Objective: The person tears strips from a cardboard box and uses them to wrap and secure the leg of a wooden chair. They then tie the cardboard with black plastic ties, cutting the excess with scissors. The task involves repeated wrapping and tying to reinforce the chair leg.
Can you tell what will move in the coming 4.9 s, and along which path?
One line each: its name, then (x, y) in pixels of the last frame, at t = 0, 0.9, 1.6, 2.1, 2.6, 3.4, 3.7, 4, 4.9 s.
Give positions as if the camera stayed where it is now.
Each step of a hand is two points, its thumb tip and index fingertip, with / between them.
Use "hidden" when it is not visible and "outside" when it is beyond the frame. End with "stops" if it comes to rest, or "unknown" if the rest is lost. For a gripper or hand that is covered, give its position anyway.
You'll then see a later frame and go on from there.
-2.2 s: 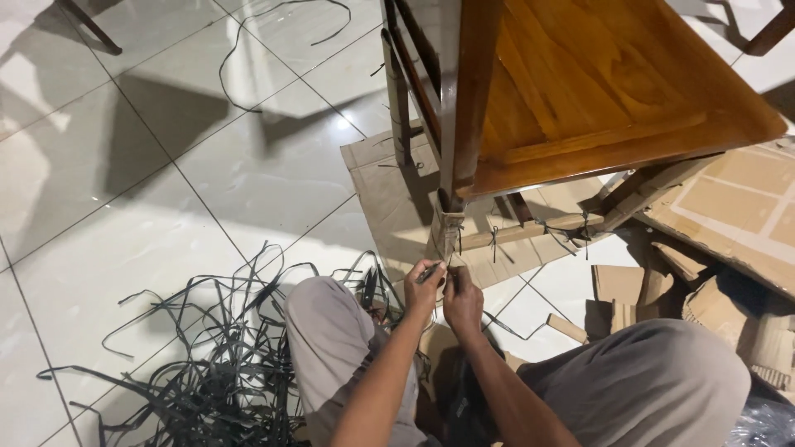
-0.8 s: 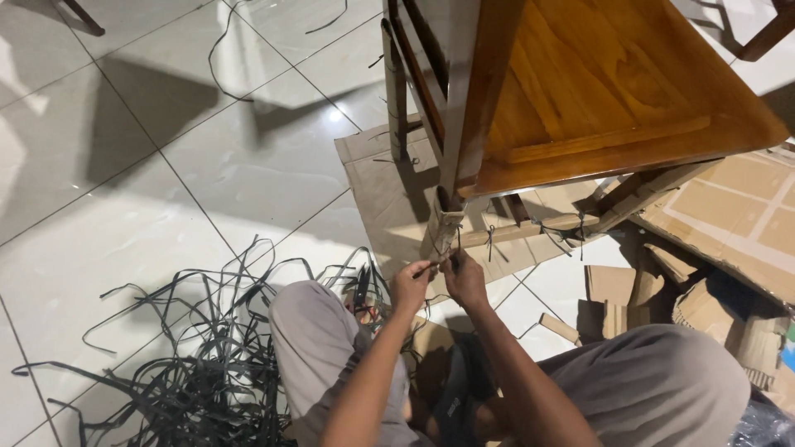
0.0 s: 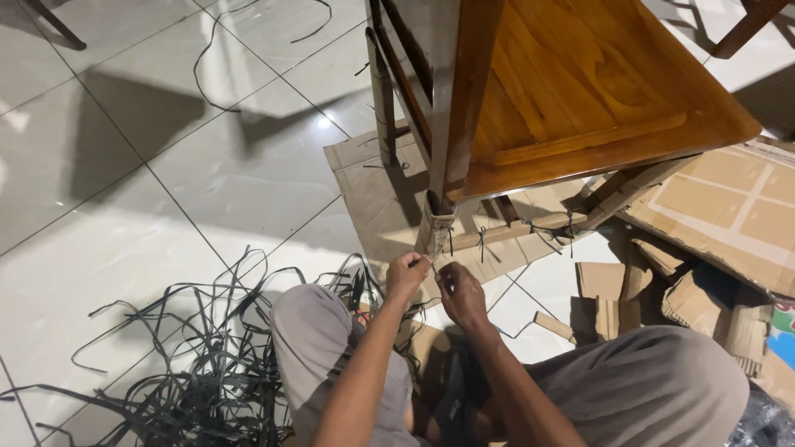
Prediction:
black plastic tie: (432, 263) (431, 262) (434, 260) (435, 264) (429, 268) (427, 246) (427, 244) (427, 246) (432, 250)
left hand: (430, 262)/(430, 265) (425, 270)/(427, 270) (426, 266)/(431, 264) (422, 271)/(431, 265) (428, 275)/(425, 274) (407, 242)/(409, 236) (404, 237)/(402, 236) (410, 238)/(411, 242) (405, 235)/(400, 240)
right hand: (437, 279)/(442, 275) (434, 268)/(433, 261) (433, 270)/(434, 268) (434, 270)/(436, 270) (433, 270)/(436, 271) (440, 261)/(438, 258) stops

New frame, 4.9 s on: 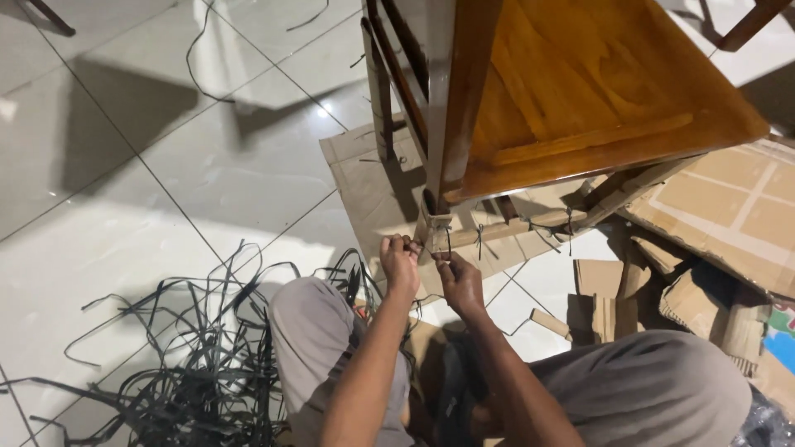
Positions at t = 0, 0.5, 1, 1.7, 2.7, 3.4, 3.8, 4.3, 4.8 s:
black plastic tie: (429, 252) (421, 255) (419, 253) (428, 273) (427, 268) (425, 250) stops
left hand: (402, 236)/(396, 241) (406, 238)/(409, 242) (404, 230)/(409, 235) (428, 264)/(431, 270) (428, 274)/(435, 277) (416, 244)/(423, 248) (424, 247)/(422, 250) (421, 249)/(423, 254) (419, 253)/(420, 252)
right hand: (441, 268)/(433, 263) (438, 273)/(433, 266) (434, 275)/(428, 268) (435, 276)/(429, 275) (433, 258)/(436, 255) (430, 258)/(431, 255) stops

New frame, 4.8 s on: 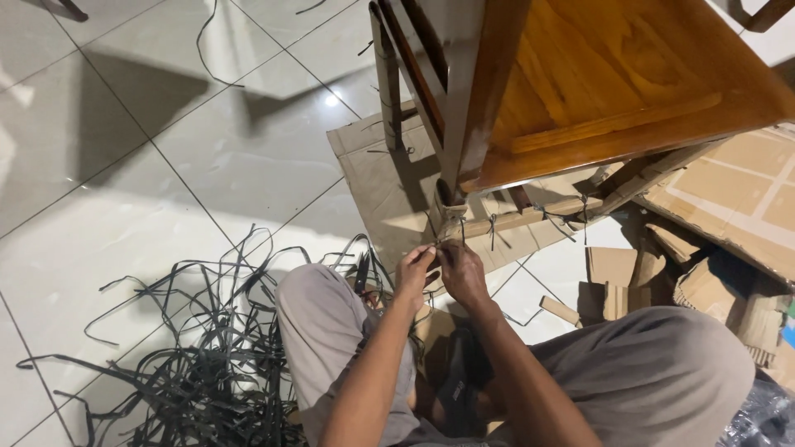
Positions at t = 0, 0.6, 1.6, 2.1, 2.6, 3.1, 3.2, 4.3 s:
black plastic tie: (437, 246) (433, 241) (440, 242) (443, 238) (437, 270) stops
left hand: (432, 250)/(433, 249) (418, 235)/(422, 240) (421, 238)/(420, 238) (417, 235)/(416, 233) (402, 249)/(402, 246) (387, 278)/(386, 276) (381, 283)/(379, 281) (340, 334)/(335, 325)
right hand: (437, 253)/(439, 253) (443, 254)/(446, 254) (444, 269)/(442, 263) (442, 269)/(442, 265) (448, 280)/(448, 281) (422, 306)/(424, 306) (413, 310)/(416, 310) (368, 330)/(369, 328)

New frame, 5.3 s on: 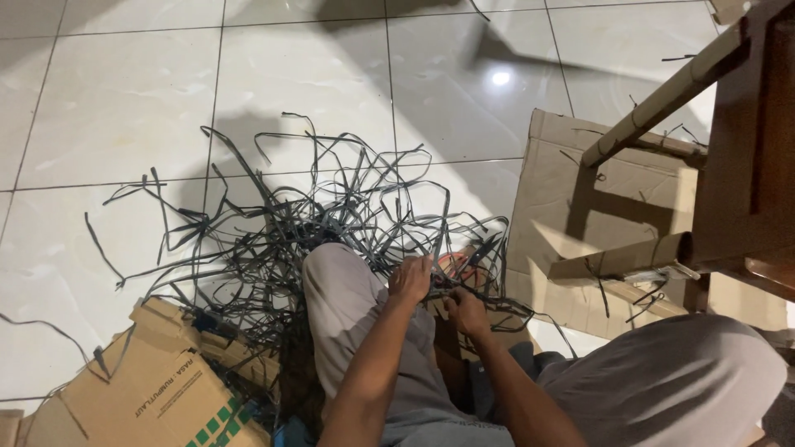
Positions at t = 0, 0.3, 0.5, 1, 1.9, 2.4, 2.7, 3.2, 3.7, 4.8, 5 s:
black plastic tie: (440, 291) (440, 288) (440, 283) (478, 276) (471, 280) (479, 278) (509, 292) (549, 309) (586, 326) (607, 281) (606, 266)
left hand: (427, 252)/(423, 274) (426, 255)/(421, 262) (426, 250)/(427, 247) (477, 295)/(475, 302) (467, 262)/(472, 267) (472, 269)/(478, 285) (498, 308)/(484, 319) (532, 312)/(534, 308) (567, 303)/(569, 291) (568, 245)/(565, 244) (575, 223)/(575, 222)
right hand: (446, 299)/(447, 297) (447, 299)/(446, 298) (448, 295)/(446, 295) (488, 245)/(480, 251) (466, 290)/(464, 294) (491, 299)/(487, 290) (515, 279)/(509, 282) (561, 319)/(559, 316) (598, 344)/(592, 344) (609, 301)/(603, 301) (612, 280)/(605, 280)

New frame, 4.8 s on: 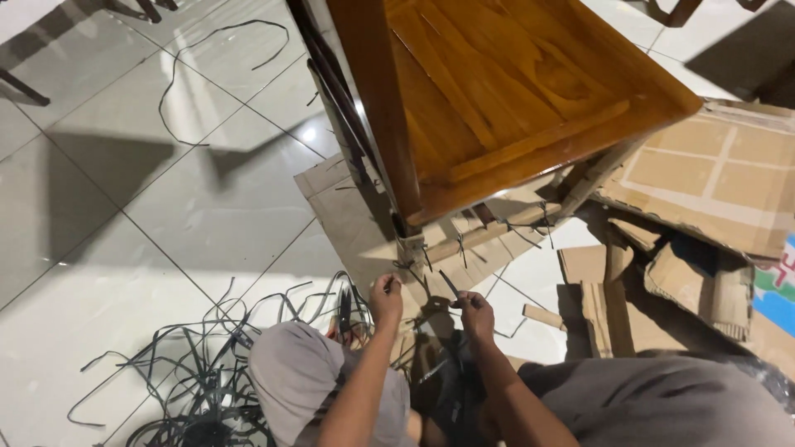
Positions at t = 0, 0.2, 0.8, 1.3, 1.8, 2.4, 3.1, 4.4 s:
black plastic tie: (445, 283) (437, 271) (418, 272) (410, 270) (412, 300) (417, 303) (410, 294) (408, 292)
left hand: (398, 280)/(397, 279) (392, 258)/(394, 256) (408, 233)/(409, 250) (388, 265)/(384, 269) (409, 288)/(409, 290) (413, 291)/(410, 292) (403, 296)/(400, 286) (404, 289)/(399, 289)
right hand: (458, 296)/(457, 298) (449, 278)/(447, 281) (431, 265)/(428, 267) (430, 271)/(428, 269) (416, 304)/(412, 298) (423, 304)/(420, 300) (411, 291)/(415, 291) (407, 289)/(420, 283)

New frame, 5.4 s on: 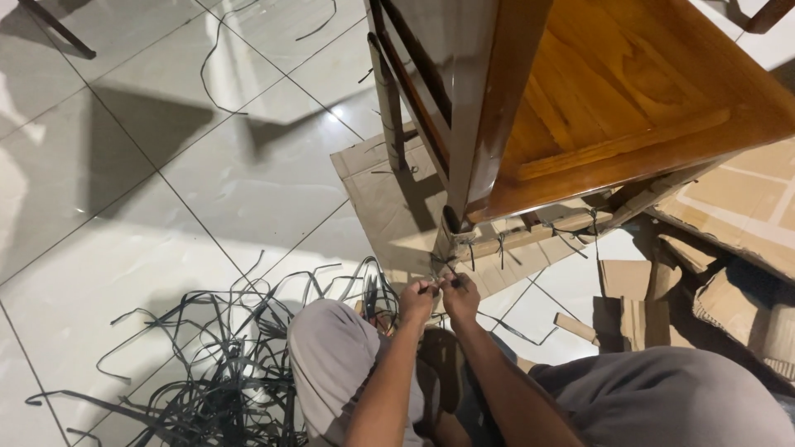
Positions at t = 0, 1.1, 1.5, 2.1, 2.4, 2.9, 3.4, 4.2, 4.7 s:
left hand: (435, 285)/(433, 285) (418, 261)/(417, 268) (420, 263)/(416, 274) (432, 277)/(433, 279) (434, 278)/(433, 276) (429, 281)/(430, 275) (422, 265)/(429, 271) (430, 265)/(424, 272) (431, 268)/(432, 272)

